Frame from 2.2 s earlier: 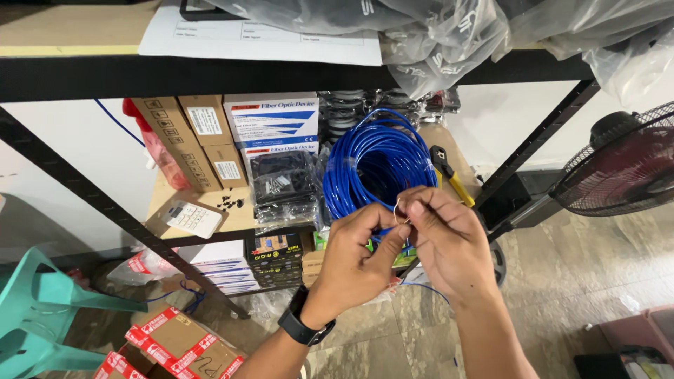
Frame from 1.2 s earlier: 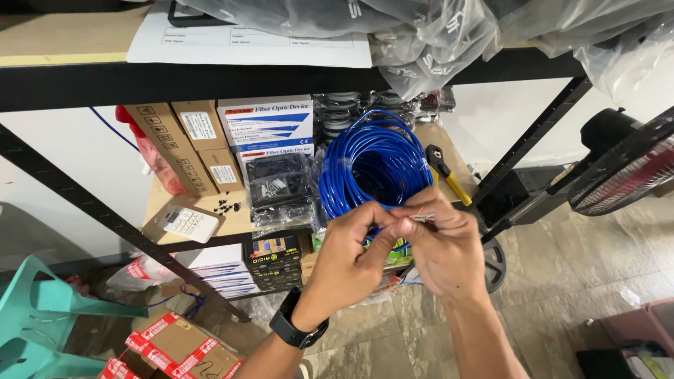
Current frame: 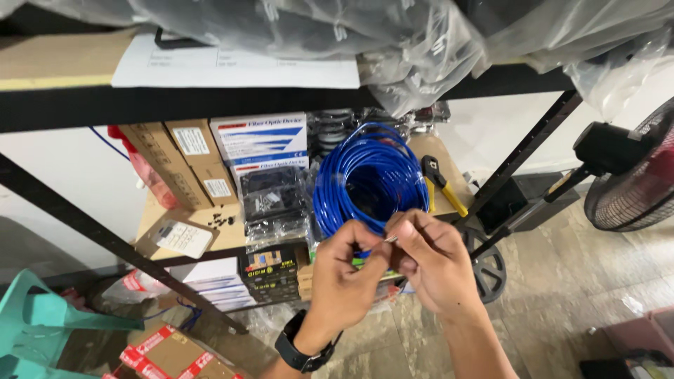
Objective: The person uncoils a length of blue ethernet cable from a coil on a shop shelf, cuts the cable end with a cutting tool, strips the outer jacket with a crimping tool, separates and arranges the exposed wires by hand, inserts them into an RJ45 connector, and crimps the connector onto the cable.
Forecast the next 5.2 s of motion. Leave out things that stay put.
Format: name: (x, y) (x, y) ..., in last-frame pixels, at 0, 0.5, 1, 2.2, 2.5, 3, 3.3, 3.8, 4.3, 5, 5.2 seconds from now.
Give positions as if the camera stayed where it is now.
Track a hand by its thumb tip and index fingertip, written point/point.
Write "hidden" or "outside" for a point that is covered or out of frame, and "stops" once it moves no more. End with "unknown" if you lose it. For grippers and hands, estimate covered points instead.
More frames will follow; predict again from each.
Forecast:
blue ethernet cable: (377, 246) (389, 238) (398, 242) (404, 228) (405, 228) (403, 224) (404, 223) (403, 225) (401, 221) (404, 217) (398, 211)
left hand: (387, 242)/(382, 247) (388, 247)/(386, 250) (396, 252)/(393, 253) (398, 235)/(396, 238) (400, 235)/(398, 239) (396, 232)/(395, 237) (397, 231)/(396, 234) (398, 231)/(396, 232) (393, 227)/(393, 230) (402, 224)/(400, 227) (394, 220)/(396, 223)
right hand: (407, 221)/(396, 237) (413, 265)/(402, 244) (422, 263)/(412, 246) (420, 233)/(415, 227) (418, 231)/(417, 230) (415, 230)/(414, 223) (415, 228)/(412, 219) (415, 228)/(412, 222) (410, 225)/(410, 220) (448, 202)/(441, 197) (446, 211)/(422, 200)

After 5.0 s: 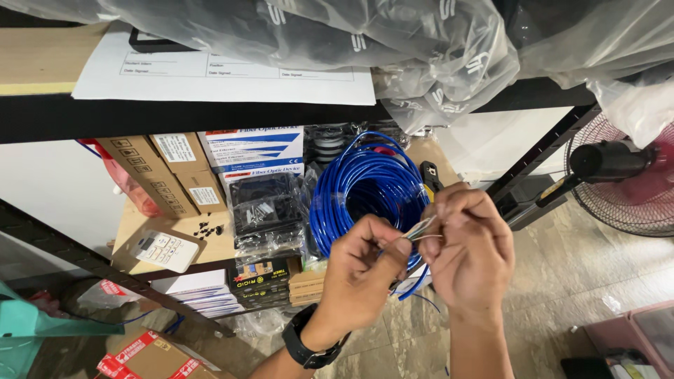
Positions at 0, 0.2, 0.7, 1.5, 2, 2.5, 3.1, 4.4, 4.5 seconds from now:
yellow-handled crimping tool: (433, 180) (433, 180) (433, 180) (433, 180) (433, 180) (432, 185) (452, 183) (433, 222) (433, 221)
left hand: (405, 243)/(403, 246) (399, 240)/(400, 243) (400, 236)/(396, 240) (414, 237)/(414, 236) (407, 247)/(397, 254) (412, 241)/(404, 249) (413, 237)/(405, 244) (422, 243)/(414, 245) (420, 243)/(413, 245)
right hand: (456, 222)/(449, 217) (455, 234)/(429, 219) (405, 224)/(410, 223) (432, 217)/(424, 225) (417, 220)/(418, 235) (416, 194)/(442, 189) (453, 203)/(464, 189) (431, 276)/(430, 266) (433, 276)/(430, 266)

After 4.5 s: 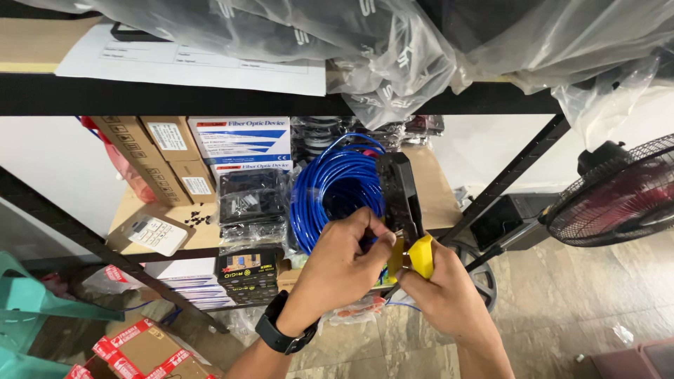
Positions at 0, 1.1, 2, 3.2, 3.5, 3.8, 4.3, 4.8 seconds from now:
yellow-handled crimping tool: (406, 221) (399, 213) (399, 213) (441, 176) (427, 175) (414, 179) (414, 185) (414, 185)
right hand: (401, 275)/(400, 266) (385, 256)/(390, 243) (387, 253)/(389, 239) (431, 192)/(437, 177) (412, 191)/(428, 175) (400, 189)/(416, 181) (415, 216)/(424, 213) (426, 218)/(428, 212)

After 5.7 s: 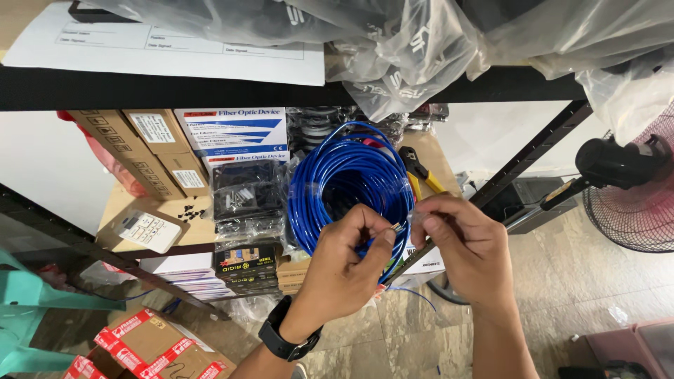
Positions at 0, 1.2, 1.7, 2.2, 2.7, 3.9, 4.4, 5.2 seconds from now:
blue ethernet cable: (383, 234) (379, 238) (380, 240) (380, 240) (379, 244) (367, 241) (360, 248) (365, 246)
clear RJ45 connector: (418, 220) (398, 231) (399, 232) (398, 233) (394, 237) (385, 236) (412, 216) hidden
left hand: (392, 234)/(385, 238) (391, 241)/(380, 219) (393, 246)/(383, 240) (391, 247)/(388, 242) (386, 249)/(380, 247) (375, 243)/(374, 246) (377, 245)/(373, 243) (382, 244)/(375, 237)
right hand: (426, 219)/(420, 210) (411, 228)/(397, 222) (409, 228)/(398, 220) (408, 228)/(397, 220) (405, 233)/(393, 221) (398, 229)/(384, 218) (423, 216)/(408, 206) (393, 228)/(393, 228)

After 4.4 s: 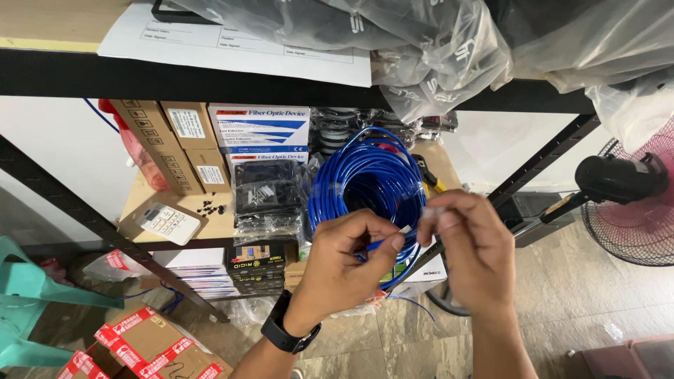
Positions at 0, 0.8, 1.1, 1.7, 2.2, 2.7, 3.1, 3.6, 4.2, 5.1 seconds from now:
clear RJ45 connector: (432, 214) hidden hidden (437, 221) (432, 226) (424, 229) (422, 230) (422, 232) (414, 244) (405, 248)
left hand: (398, 240)/(394, 238) (404, 238)/(398, 231) (406, 238)/(400, 237) (398, 243)/(392, 245) (402, 245)/(394, 247) (401, 243)/(393, 245) (401, 245)/(395, 245) (401, 244)/(396, 245) (401, 249)/(386, 229) (400, 259)/(380, 237)
right hand: (441, 214)/(428, 204) (413, 224)/(412, 225) (419, 225)/(408, 232) (436, 230)/(432, 211) (436, 230)/(432, 213) (430, 229)/(428, 219) (432, 232)/(427, 219) (433, 235)/(430, 218) (425, 239)/(421, 229) (416, 243)/(414, 233)

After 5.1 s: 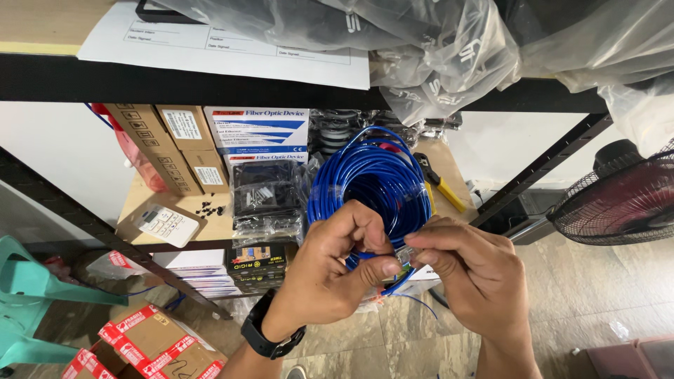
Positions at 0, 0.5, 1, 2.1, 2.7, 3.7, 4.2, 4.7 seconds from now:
blue ethernet cable: (383, 255) (383, 255) (381, 257) (378, 259) (381, 253) (371, 231) (310, 235) (275, 252)
clear RJ45 connector: (405, 254) (404, 252) (403, 253) (399, 257) (401, 244) (324, 214) (286, 199) hidden
left hand: (400, 266)/(379, 243) (400, 266)/(393, 241) (397, 267)/(393, 248) (397, 271)/(387, 249) (405, 266)/(393, 232) (383, 236)/(387, 220) (277, 209)/(294, 205) (252, 256)/(254, 247)
right hand: (417, 248)/(415, 238) (420, 244)/(416, 238) (416, 246)/(411, 238) (411, 252)/(409, 243) (408, 237)/(402, 224) (395, 236)/(384, 221) (317, 248)/(329, 227) (300, 265)/(284, 241)

